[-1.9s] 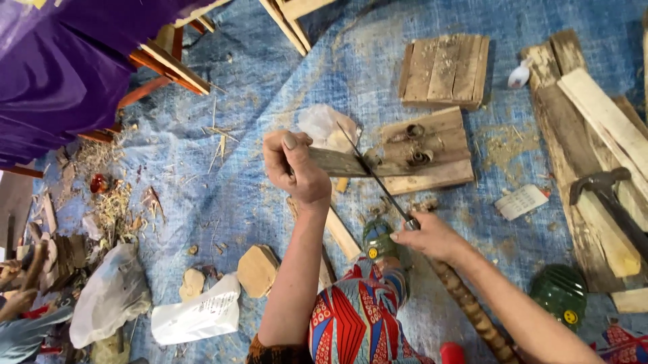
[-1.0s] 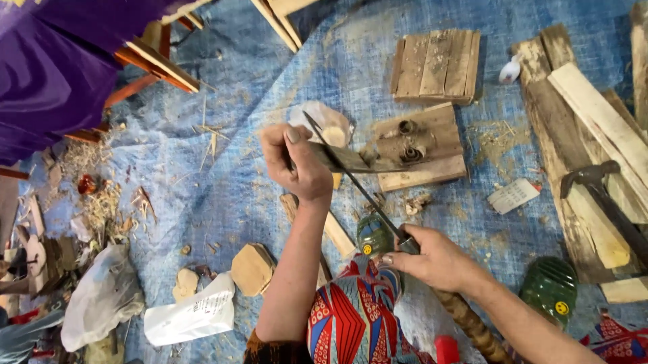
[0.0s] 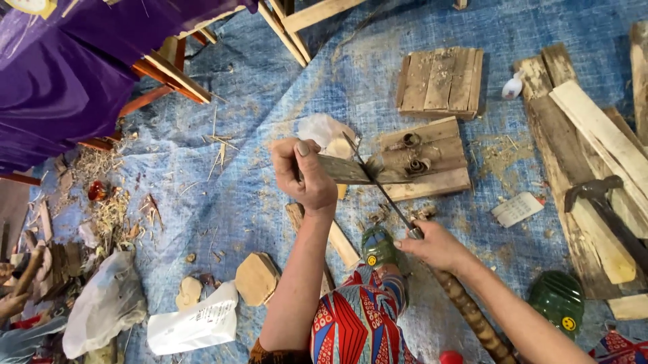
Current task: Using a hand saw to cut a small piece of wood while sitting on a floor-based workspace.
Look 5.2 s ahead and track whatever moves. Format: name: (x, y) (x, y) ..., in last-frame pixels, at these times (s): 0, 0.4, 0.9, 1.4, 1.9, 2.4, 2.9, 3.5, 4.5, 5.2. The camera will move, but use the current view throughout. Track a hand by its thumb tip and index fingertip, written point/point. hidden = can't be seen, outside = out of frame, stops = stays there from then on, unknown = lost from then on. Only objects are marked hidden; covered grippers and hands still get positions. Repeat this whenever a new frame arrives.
long knife with ridged wooden handle: (407, 223) (407, 222) (408, 224) (395, 233) (407, 224) (412, 219) (407, 219) (412, 225) (405, 231) (401, 238)
left hand: (299, 142)/(310, 152) (297, 140)/(309, 149) (300, 136)/(312, 147) (293, 137)/(306, 146) (302, 143)/(311, 154) (295, 140)/(309, 149) (285, 141)/(300, 150) (297, 138)/(311, 149) stops
right hand: (397, 244)/(410, 248) (398, 244)/(408, 246) (397, 249)/(406, 237) (386, 259)/(397, 260) (397, 243)/(411, 247) (401, 239)/(415, 244) (398, 239)/(408, 241) (402, 244)/(411, 246) (396, 258)/(409, 262) (391, 264)/(403, 269)

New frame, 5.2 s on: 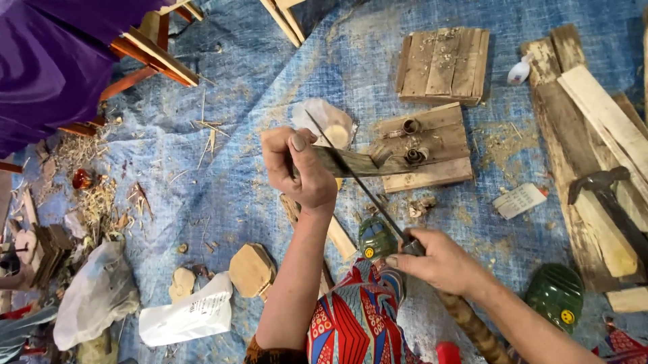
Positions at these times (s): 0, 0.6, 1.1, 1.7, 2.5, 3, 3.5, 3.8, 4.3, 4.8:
long knife with ridged wooden handle: (400, 233) (398, 226) (405, 218) (408, 217) (403, 227) (404, 225) (412, 217) (413, 213) (407, 227) (411, 216)
left hand: (295, 135)/(305, 141) (280, 134)/(293, 138) (291, 139)/(300, 146) stops
right hand: (390, 259)/(402, 263) (387, 251)/(399, 252) (396, 239)/(406, 244) (401, 238)/(411, 245) (396, 255)/(405, 258) (393, 248)/(407, 251) (400, 238)/(414, 242) (404, 237)/(414, 238) (396, 250)/(409, 255) (400, 237)/(412, 242)

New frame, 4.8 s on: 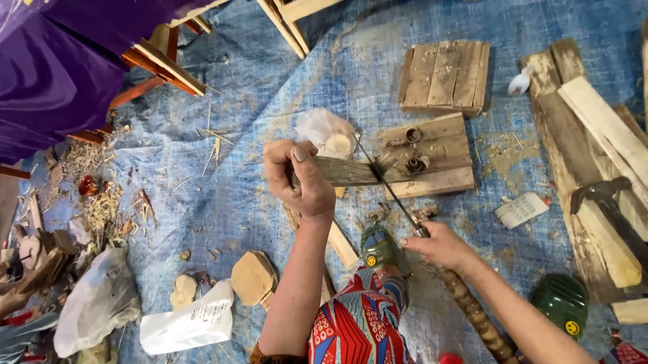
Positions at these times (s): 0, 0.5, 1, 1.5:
long knife with ridged wooden handle: (413, 222) (418, 224) (401, 241) (416, 225)
right hand: (402, 243)/(414, 249) (409, 243)/(419, 248) (393, 269)/(394, 270) (406, 246)/(420, 252)

